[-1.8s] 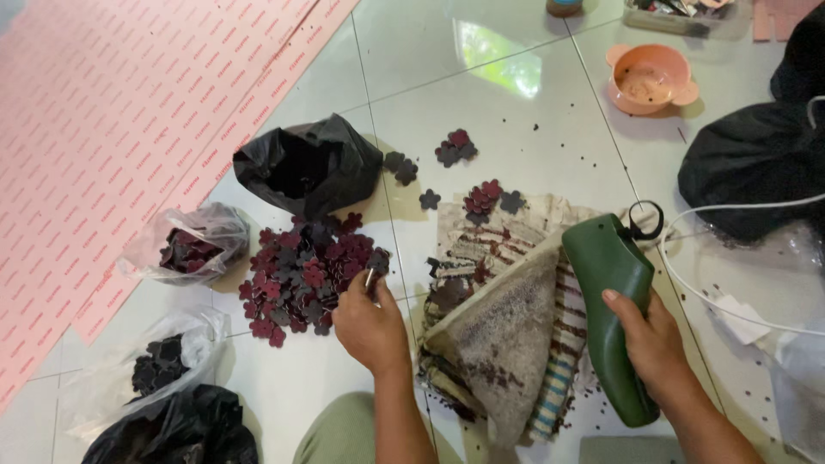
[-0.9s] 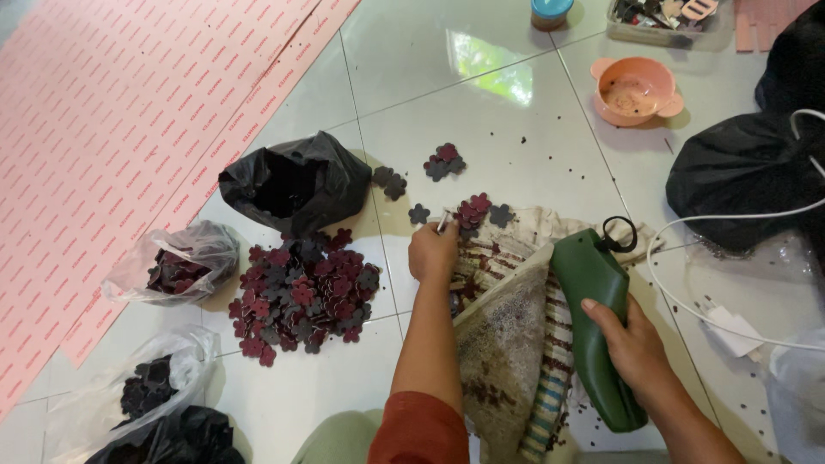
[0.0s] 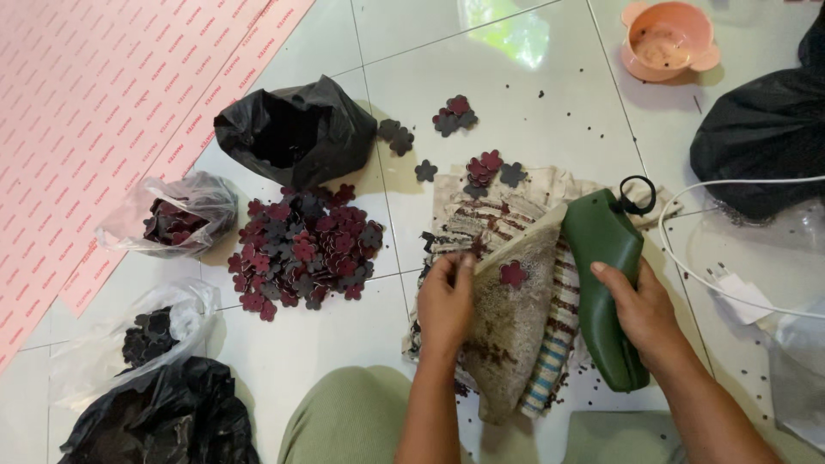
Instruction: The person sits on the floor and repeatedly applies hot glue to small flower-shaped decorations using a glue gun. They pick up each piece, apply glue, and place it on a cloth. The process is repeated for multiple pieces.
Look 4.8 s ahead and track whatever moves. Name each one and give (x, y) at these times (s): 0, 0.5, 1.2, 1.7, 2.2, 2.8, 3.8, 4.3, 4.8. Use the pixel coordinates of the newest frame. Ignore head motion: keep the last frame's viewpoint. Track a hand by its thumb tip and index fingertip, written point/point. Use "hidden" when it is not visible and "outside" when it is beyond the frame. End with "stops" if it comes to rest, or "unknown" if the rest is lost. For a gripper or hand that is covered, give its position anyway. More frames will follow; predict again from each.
green plastic shoe last: (606, 284) (607, 283) (610, 283) (653, 274) (555, 315) (551, 323) (571, 332) (623, 288) (609, 288)
thin metal hole punch: (460, 262) (476, 263) (498, 266) (523, 267) hidden hidden (503, 261) (511, 275) (392, 247)
maroon flower cutout: (513, 273) (513, 273) (513, 273) hidden hidden hidden hidden (516, 274) (377, 233)
left hand: (472, 261)/(472, 263) (491, 268)/(484, 253) (510, 268)/(509, 259) (522, 274)/(526, 260) (521, 287)/(524, 272) (518, 282)/(520, 270) (500, 264)/(501, 252) (510, 281)/(501, 261) (401, 239)/(389, 230)
right hand: (601, 267)/(608, 255) (599, 268)/(608, 256) (602, 268)/(610, 254) (645, 312)/(673, 272) (542, 326)/(571, 260) (540, 325)/(566, 257) (561, 353)/(591, 289) (616, 275)/(629, 259) (603, 271)/(615, 259)

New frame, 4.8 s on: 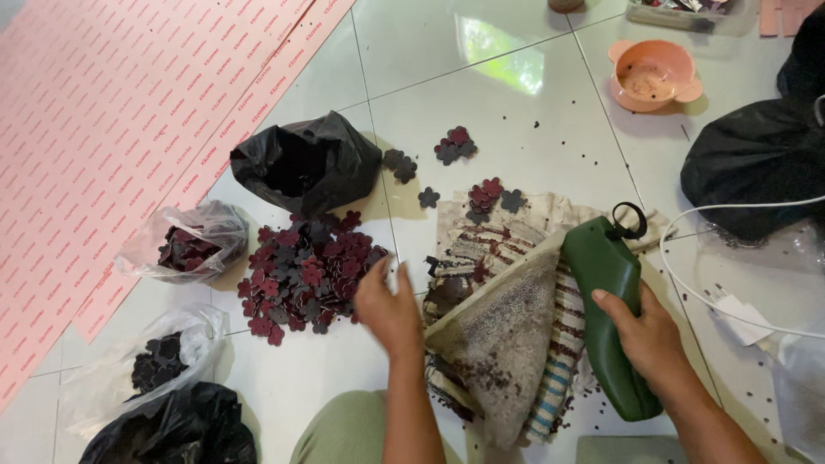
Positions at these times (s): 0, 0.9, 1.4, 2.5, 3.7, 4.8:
green plastic shoe last: (608, 312) (609, 307) (608, 307) (612, 306) (557, 323) (686, 332)
thin metal hole punch: (392, 273) (500, 289) (488, 282) (491, 288) hidden (520, 289)
left hand: (401, 265)/(389, 256) (511, 301)/(499, 298) (495, 290)/(497, 273) (506, 288)/(503, 272) (519, 303)/(521, 295) (520, 298)/(524, 279)
right hand: (601, 295)/(614, 282) (600, 294)/(618, 278) (599, 294)/(612, 278) (599, 296)/(622, 276) (552, 364)/(574, 285) (619, 392)/(668, 313)

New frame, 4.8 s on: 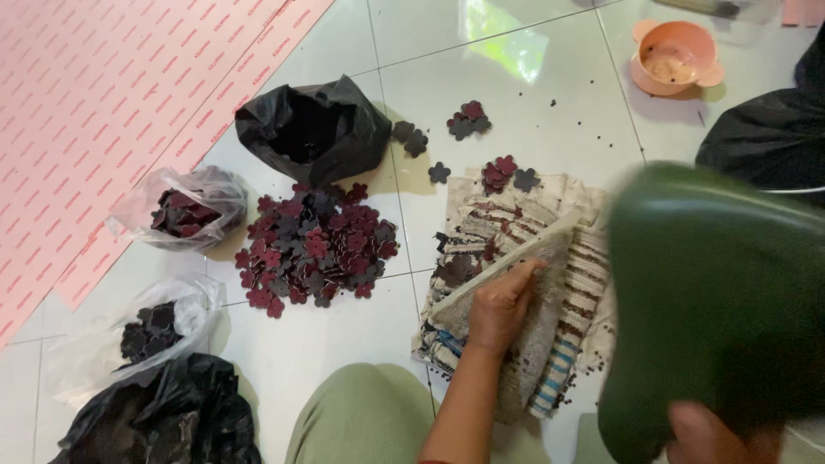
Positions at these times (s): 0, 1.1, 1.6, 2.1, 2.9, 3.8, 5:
green plastic shoe last: (709, 316) (590, 331) (611, 307) (618, 283) (613, 274) stops
thin metal hole punch: (532, 271) (510, 262) (510, 268) (470, 278) (465, 165) (497, 265) (522, 271)
maroon flower cutout: hidden hidden hidden hidden (495, 165) (532, 279) (532, 279)
left hand: (531, 279)/(537, 260) (517, 267)/(515, 249) (523, 282)/(504, 267) (476, 276)/(469, 274) (483, 157)/(471, 166) (503, 271)/(505, 262) (529, 277)/(532, 270)
right hand: (637, 372)/(690, 297) (568, 359)/(597, 273) (608, 300)/(614, 279) (606, 279)/(634, 245) (603, 270)/(629, 237) (601, 272)/(626, 240) (597, 280)/(641, 226)

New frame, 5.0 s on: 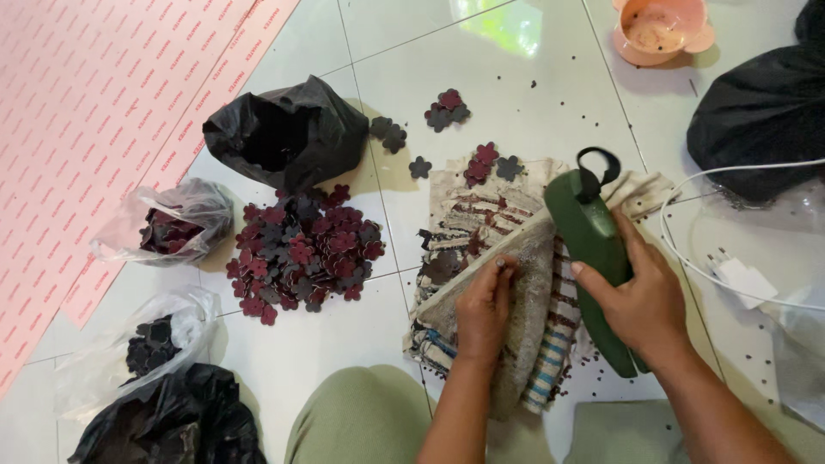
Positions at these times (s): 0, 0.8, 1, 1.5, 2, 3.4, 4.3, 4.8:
green plastic shoe last: (594, 264) (602, 304) (596, 316) (687, 329) (571, 340) (596, 302) stops
thin metal hole punch: (500, 264) (503, 270) (504, 269) (504, 272) (500, 269) (419, 220) (492, 254) (466, 263)
left hand: (508, 270)/(510, 263) (506, 277)/(504, 260) (503, 276)/(500, 258) (505, 279)/(503, 260) (501, 276)/(498, 260) (426, 211)/(413, 203) (505, 262)/(490, 259) (476, 265)/(477, 252)
right hand: (575, 269)/(618, 210) (582, 351)/(597, 288) (540, 351)/(565, 271) (587, 380)/(629, 308) (553, 349)/(595, 294) (588, 293)/(608, 273) stops

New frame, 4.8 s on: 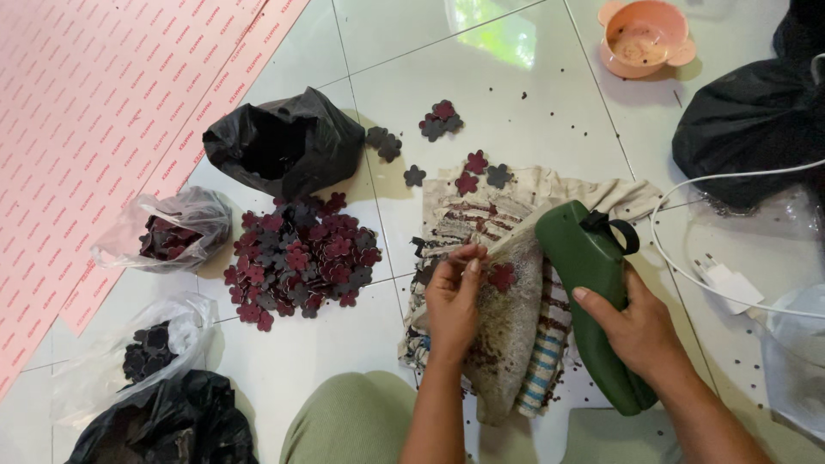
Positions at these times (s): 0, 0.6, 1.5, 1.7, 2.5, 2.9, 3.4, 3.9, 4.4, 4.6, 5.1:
green plastic shoe last: (592, 296) (593, 295) (596, 293) (596, 293) (541, 324) (525, 313) (658, 328) (567, 346) (600, 324) (606, 305) (595, 305)
thin metal hole punch: (464, 262) (472, 262) (488, 263) (495, 269) hidden hidden (504, 270) (491, 266) (483, 263) (490, 277) (425, 213)
left hand: (473, 263)/(474, 250) (482, 265)/(482, 251) (496, 268)/(499, 253) (506, 271)/(506, 253) (504, 287)/(507, 267) (498, 286)/(503, 265) (500, 281)/(506, 263) (498, 274)/(497, 256) (483, 275)/(476, 261) (494, 281)/(490, 268) (434, 212)/(425, 207)
right hand: (582, 292)/(603, 271) (583, 292)/(605, 268) (586, 292)/(606, 265) (582, 291)/(606, 263) (530, 332)/(562, 287) (526, 341)/(545, 270) (555, 370)/(605, 287) (550, 358)/(581, 285) (588, 322)/(609, 293) (596, 296)/(617, 271) (580, 292)/(612, 259)

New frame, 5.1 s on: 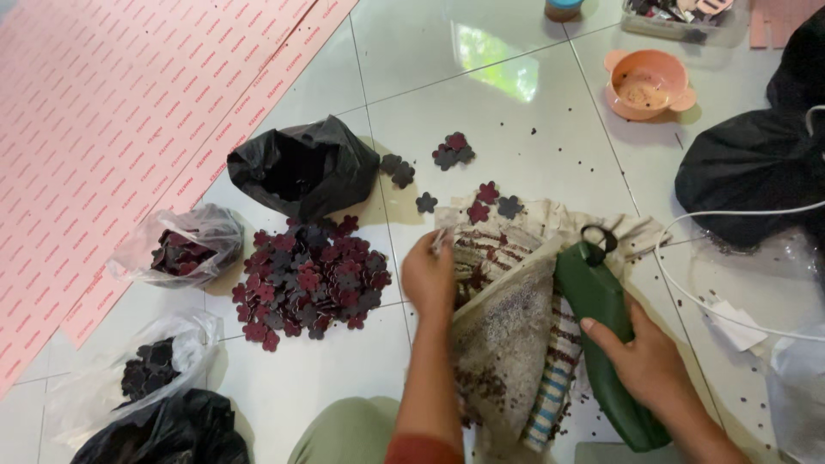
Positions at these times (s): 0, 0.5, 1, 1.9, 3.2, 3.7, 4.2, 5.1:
green plastic shoe last: (603, 338) (606, 333) (604, 337) (601, 336) (547, 357) (547, 360) (542, 352) (605, 354)
thin metal hole punch: (438, 241) (458, 209) (489, 295) (485, 297) hidden hidden hidden (499, 298)
maroon flower cutout: (478, 211) (480, 208) (514, 309) (515, 308) hidden hidden hidden (515, 310)
left hand: (448, 240)/(439, 235) (475, 205)/(465, 209) (501, 298)/(485, 294) (494, 300)/(496, 290) (517, 322)/(519, 304) (516, 323)/(522, 304) (516, 317)/(515, 298) (502, 307)/(490, 294)
right hand: (589, 324)/(619, 293) (590, 321)/(622, 289) (587, 326)/(621, 288) (584, 328)/(620, 288) (537, 367)/(564, 298) (537, 375)/(566, 301) (551, 395)/(577, 321) (594, 354)/(615, 313)

